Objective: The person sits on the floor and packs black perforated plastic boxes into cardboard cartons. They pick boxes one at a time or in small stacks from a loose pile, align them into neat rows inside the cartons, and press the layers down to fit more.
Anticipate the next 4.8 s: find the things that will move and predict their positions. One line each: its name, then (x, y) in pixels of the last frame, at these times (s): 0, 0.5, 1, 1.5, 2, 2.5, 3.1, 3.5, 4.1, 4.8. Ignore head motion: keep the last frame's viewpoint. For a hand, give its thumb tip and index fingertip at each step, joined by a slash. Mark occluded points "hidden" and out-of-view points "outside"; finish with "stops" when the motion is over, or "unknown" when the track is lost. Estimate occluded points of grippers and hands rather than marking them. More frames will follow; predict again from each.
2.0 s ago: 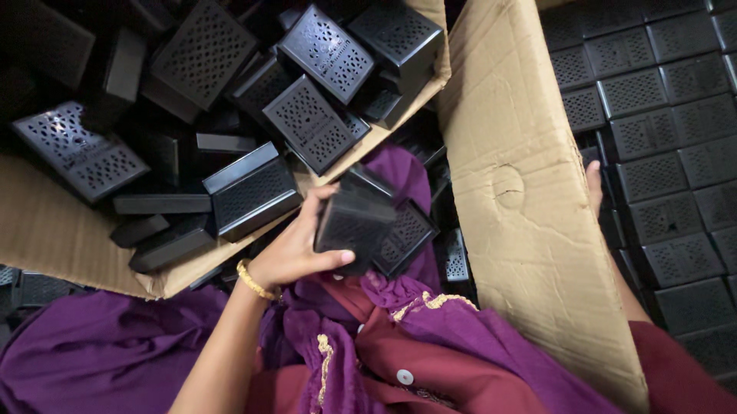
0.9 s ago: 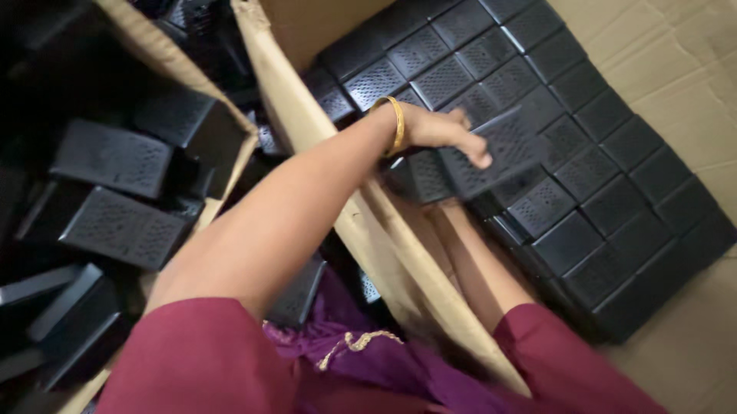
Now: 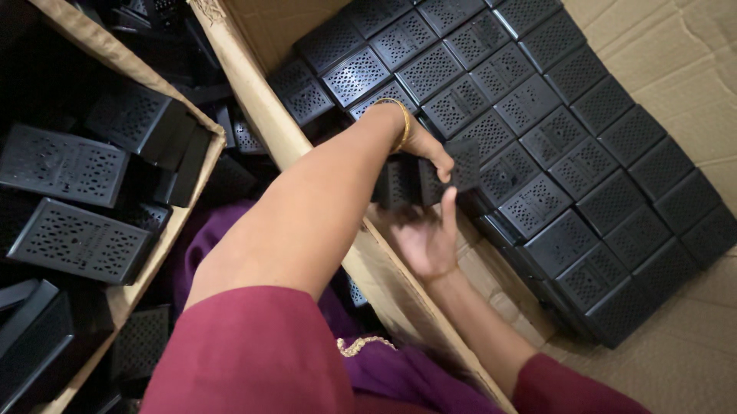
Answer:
stack of black perforated boxes: (428, 178) (429, 181) (428, 195) (425, 188) (433, 187) (434, 187) (417, 186) stops
stack of black perforated boxes: (3, 361) (3, 361) (3, 361) (3, 361) (3, 361) (3, 361) (3, 361) (3, 361) (5, 354) outside
left hand: (444, 181)/(430, 185) (456, 190)/(435, 172) (414, 205)/(408, 173) (433, 166)/(427, 151) (408, 180)/(437, 156) (417, 176)/(432, 158) (298, 201)/(310, 152) (101, 296)/(15, 260) (124, 320)/(72, 275) outside
right hand: (455, 194)/(406, 181) (458, 177)/(428, 159) (440, 189)/(426, 182) (451, 159)/(435, 158) (452, 182)/(448, 170) (447, 176)/(437, 174) (470, 202)/(464, 201) (279, 200)/(226, 147) (230, 131)/(180, 65) (208, 76)/(175, 33)

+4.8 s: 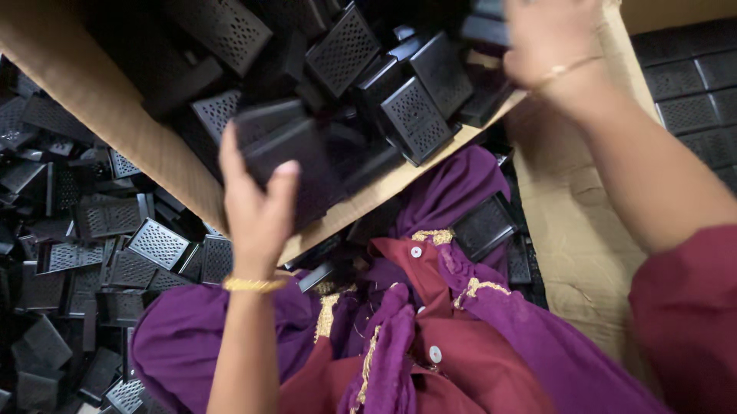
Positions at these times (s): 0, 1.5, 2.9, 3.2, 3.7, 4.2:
stack of black perforated boxes: (288, 159) (394, 141) (609, 273) (612, 256) (628, 248) (646, 239)
left hand: (288, 167)/(238, 123) (343, 134)/(345, 96) (416, 174)/(425, 159) (418, 182)/(428, 170) (414, 188)/(427, 174) (396, 185)/(412, 168)
right hand: (512, 44)/(514, 4) (411, 187)/(429, 87) (615, 284)/(592, 273) (612, 265)/(597, 254) (634, 250)/(613, 239) (598, 259)/(671, 228)

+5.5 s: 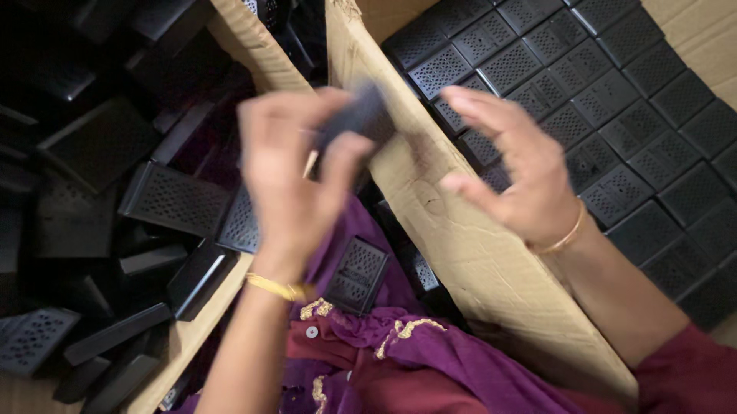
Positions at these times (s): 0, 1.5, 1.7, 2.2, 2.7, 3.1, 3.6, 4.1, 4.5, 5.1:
open cardboard carton of loose boxes: (115, 201) (115, 201) (115, 201) (115, 201) (3, 283) (46, 265) (38, 308) outside stops
black perforated plastic box: (351, 129) (533, 209) (528, 204) (529, 196) hidden hidden hidden hidden hidden hidden
black perforated plastic box: (356, 275) (356, 275) (356, 275) (356, 275) (356, 275) (356, 275) (356, 275) (360, 247) hidden hidden
black perforated plastic box: (240, 221) (240, 221) (240, 221) (240, 221) (240, 221) (245, 216) (374, 210) (419, 211) (379, 211) hidden
black perforated box with lid: hidden hidden hidden hidden hidden hidden hidden hidden (216, 300) (230, 359)
left hand: (352, 153)/(333, 121) (511, 233)/(513, 198) (406, 219)/(407, 199) (232, 266)/(211, 245) (180, 332)/(140, 320) (192, 322)/(126, 308) (188, 329)/(151, 315) (381, 279)/(360, 259) (245, 334)/(190, 318) (273, 394)/(149, 351)
right hand: (452, 176)/(462, 123) (516, 245)/(535, 185) (511, 222)/(535, 175) (526, 235)/(525, 233) (520, 173)/(515, 131) (303, 232)/(261, 207) (373, 192)/(361, 160) (417, 178)/(414, 159) (374, 222)/(380, 171) (283, 362)/(210, 319)

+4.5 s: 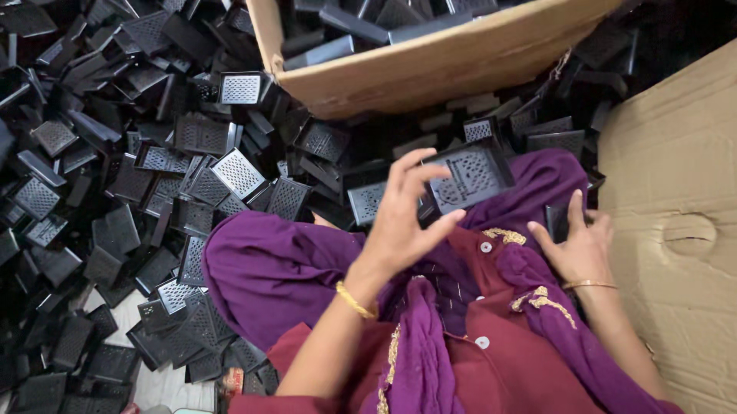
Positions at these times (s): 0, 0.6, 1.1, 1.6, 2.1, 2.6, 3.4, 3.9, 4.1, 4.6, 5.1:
open cardboard carton of loose boxes: (426, 40) (426, 40) (426, 40) (426, 40) outside (461, 50) (466, 73) (456, 74) stops
black perforated box with lid: (466, 176) (467, 219) (470, 209) (448, 213) hidden hidden hidden hidden hidden hidden hidden
black perforated plastic box: hidden hidden hidden hidden hidden hidden (584, 175) (584, 175) (491, 194) (592, 212) (567, 245)
left hand: (456, 216)/(440, 173) (475, 268)/(455, 165) (453, 220)/(443, 168) (398, 191)/(411, 186) (371, 100)/(357, 67) (363, 189)/(366, 173) (363, 187)/(365, 169) (390, 233)/(388, 186) (394, 239)/(392, 186) (452, 199)/(448, 189) (476, 218)/(468, 172)
right hand: (535, 230)/(579, 195) (477, 256)/(477, 182) (471, 251)/(488, 165) (492, 229)/(464, 197) (492, 5)/outside (459, 186)/(484, 135) (458, 182)/(470, 144) (448, 226)/(436, 207) (507, 217)/(513, 189) (603, 209)/(612, 192) (577, 241)/(587, 228)

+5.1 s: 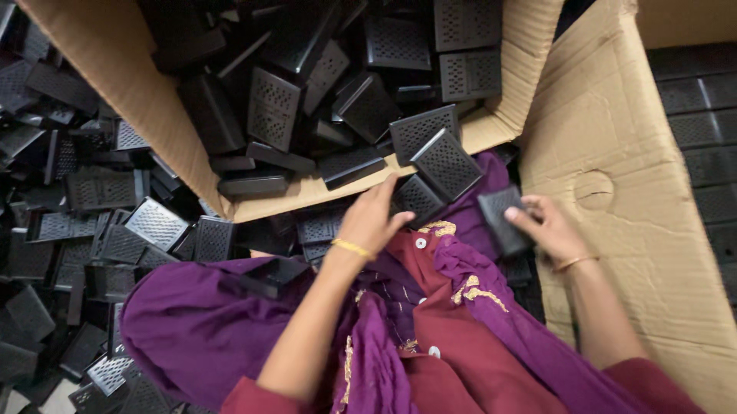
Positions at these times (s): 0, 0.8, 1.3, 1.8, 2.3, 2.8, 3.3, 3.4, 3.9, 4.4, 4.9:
black perforated plastic box: (504, 220) (485, 248) hidden hidden hidden hidden hidden hidden hidden hidden hidden
stack of black perforated boxes: (421, 195) (433, 184) (468, 242) (441, 215) (417, 208) (412, 210) (470, 234) (480, 230) (469, 225) (529, 233) outside
left hand: (411, 216)/(394, 173) (436, 180)/(430, 164) (466, 228)/(449, 213) (404, 213)/(431, 204) (368, 213)/(412, 201) (359, 210)/(402, 194) (462, 252)/(439, 180) (468, 256)/(443, 170) (444, 210)/(451, 161) (494, 196)/(516, 153) outside
right hand: (511, 215)/(519, 200) (519, 266)/(529, 250) (509, 248)/(516, 225) (511, 221)/(508, 194) (514, 246)/(519, 227) (497, 271)/(517, 254) (468, 280)/(498, 187) (467, 287)/(512, 190) (441, 280)/(504, 208) (479, 290)/(579, 214) outside

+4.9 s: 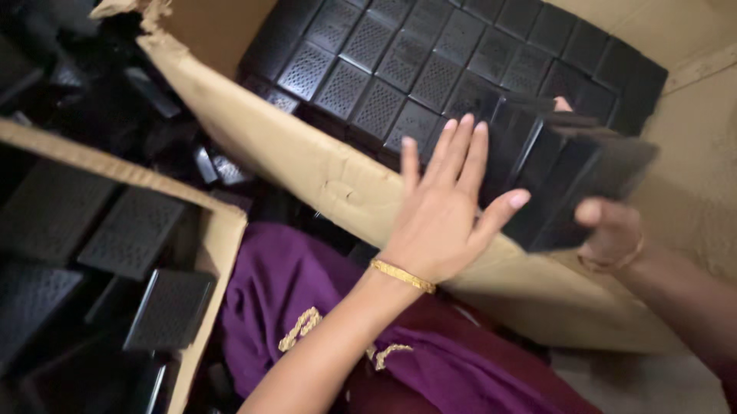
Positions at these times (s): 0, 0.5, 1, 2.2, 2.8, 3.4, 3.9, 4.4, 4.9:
stack of black perforated boxes: (553, 173) (486, 198) (482, 183) hidden hidden hidden hidden hidden hidden
stack of black perforated boxes: hidden hidden hidden hidden (115, 320) outside outside (104, 389) (267, 290)
left hand: (513, 190)/(471, 120) (456, 193)/(439, 196) (453, 192)/(443, 176) (203, 324)/(187, 306) (141, 331)/(47, 339) outside outside outside/(61, 390) (205, 324)/(165, 279)
right hand: (584, 212)/(557, 119) (489, 197)/(473, 196) (482, 167)/(462, 172) (396, 265)/(368, 229) (212, 275)/(173, 264) (235, 257)/(172, 229) (235, 220)/(172, 213) (237, 235)/(117, 224) (307, 327)/(241, 233)

